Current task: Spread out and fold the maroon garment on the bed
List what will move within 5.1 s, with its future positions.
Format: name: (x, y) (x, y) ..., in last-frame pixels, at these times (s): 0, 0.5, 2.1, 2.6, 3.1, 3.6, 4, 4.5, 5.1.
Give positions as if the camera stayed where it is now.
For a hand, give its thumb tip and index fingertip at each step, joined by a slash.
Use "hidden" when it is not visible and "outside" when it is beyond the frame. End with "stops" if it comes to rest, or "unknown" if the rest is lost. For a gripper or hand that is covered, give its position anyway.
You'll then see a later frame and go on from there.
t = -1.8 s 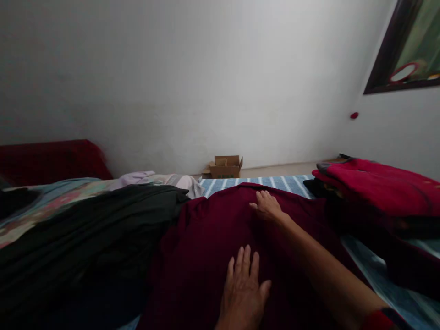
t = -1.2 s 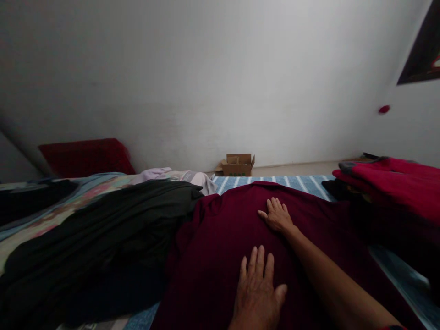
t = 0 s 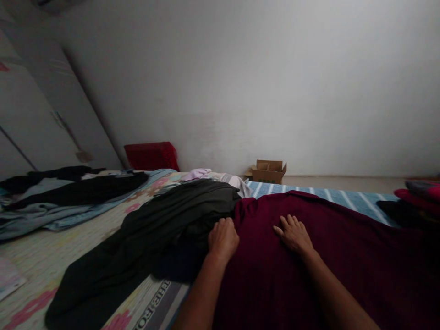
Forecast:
maroon long-sleeved sweater: (299, 263) (297, 260) (299, 255) (296, 256) (294, 254) (296, 256) (296, 256) (298, 251) (296, 249)
left hand: (235, 231)/(234, 228) (228, 216)/(229, 221) (239, 191)/(238, 191) (258, 212)/(255, 207) (268, 205)/(265, 200) (284, 199)/(281, 194) (287, 193)/(283, 191) (287, 197)/(288, 195) (290, 199)/(292, 201)

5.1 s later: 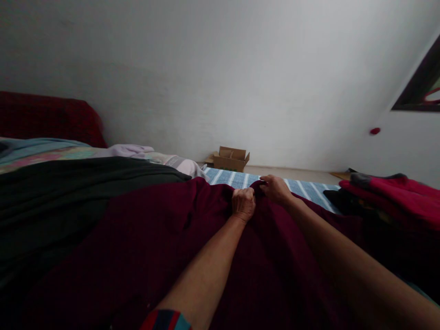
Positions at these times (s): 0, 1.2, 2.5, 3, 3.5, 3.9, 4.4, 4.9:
left hand: (252, 195)/(254, 197) (252, 198)/(255, 197) (250, 185)/(251, 181) (254, 199)/(248, 192) (254, 199)/(248, 192) (254, 200)/(244, 193) (249, 200)/(244, 194) (232, 203)/(231, 198)

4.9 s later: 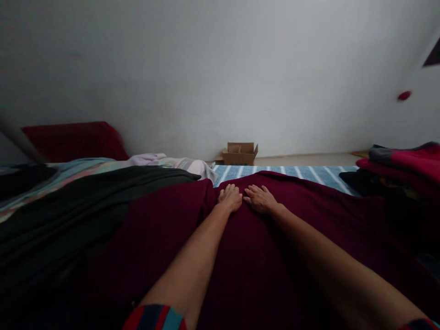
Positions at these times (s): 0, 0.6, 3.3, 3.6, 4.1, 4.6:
maroon long-sleeved sweater: (265, 246) (269, 270) (354, 306) (335, 279) (344, 293) (366, 325)
left hand: (241, 195)/(240, 191) (175, 244)/(175, 210) outside outside unknown
right hand: (244, 198)/(243, 192) (236, 214)/(239, 216) (366, 168)/(356, 168) (374, 192)/(367, 197) (376, 208)/(373, 212) (393, 203)/(388, 202)

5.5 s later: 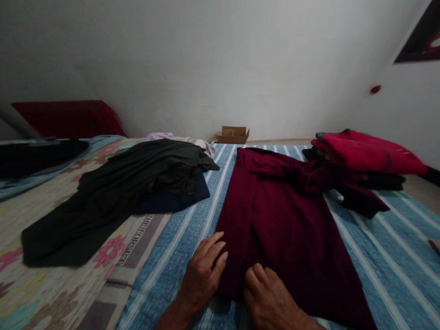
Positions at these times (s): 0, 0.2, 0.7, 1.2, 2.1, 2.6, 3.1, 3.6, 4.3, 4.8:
maroon long-sleeved sweater: (282, 207) (283, 210) (284, 213) (284, 215) (285, 217) (281, 215) (278, 210) (277, 209) (277, 206) (275, 198)
left hand: (224, 254)/(228, 244) (228, 256)/(233, 244) (228, 256)/(234, 244) (232, 263)/(240, 246) (236, 287)/(231, 248) (203, 290)/(216, 250) (199, 288)/(227, 255) (200, 292)/(223, 258) (248, 235)/(246, 219) (249, 235)/(245, 222)
right hand: (243, 293)/(245, 294) (240, 298)/(242, 297) (243, 293)/(240, 291) (242, 298)/(239, 306) (243, 255)/(245, 255) (245, 256)/(246, 253) (245, 244)/(246, 239) (250, 240)/(250, 236) (250, 226)/(251, 230) (248, 200)/(248, 201)

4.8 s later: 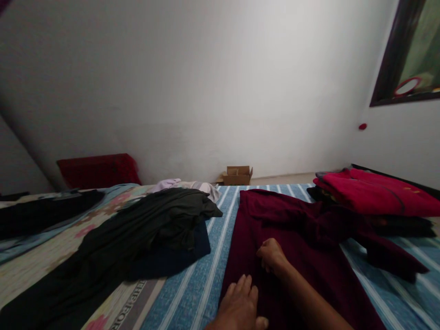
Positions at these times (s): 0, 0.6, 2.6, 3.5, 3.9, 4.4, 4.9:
maroon long-sleeved sweater: (289, 252) (284, 236) (278, 240) (277, 241) (276, 237) (286, 237) (286, 232)
left hand: (261, 312)/(257, 288) (253, 223)/(251, 216) (254, 225)/(252, 216) (252, 223)/(251, 215) (252, 222)/(250, 215) (249, 212)/(250, 211) (254, 194)/(251, 191)
right hand: (258, 255)/(259, 256) (261, 234)/(264, 238) (245, 191)/(247, 191) (243, 202)/(243, 199) (256, 197)/(257, 199) (300, 209)/(304, 210) (310, 219)/(316, 222)

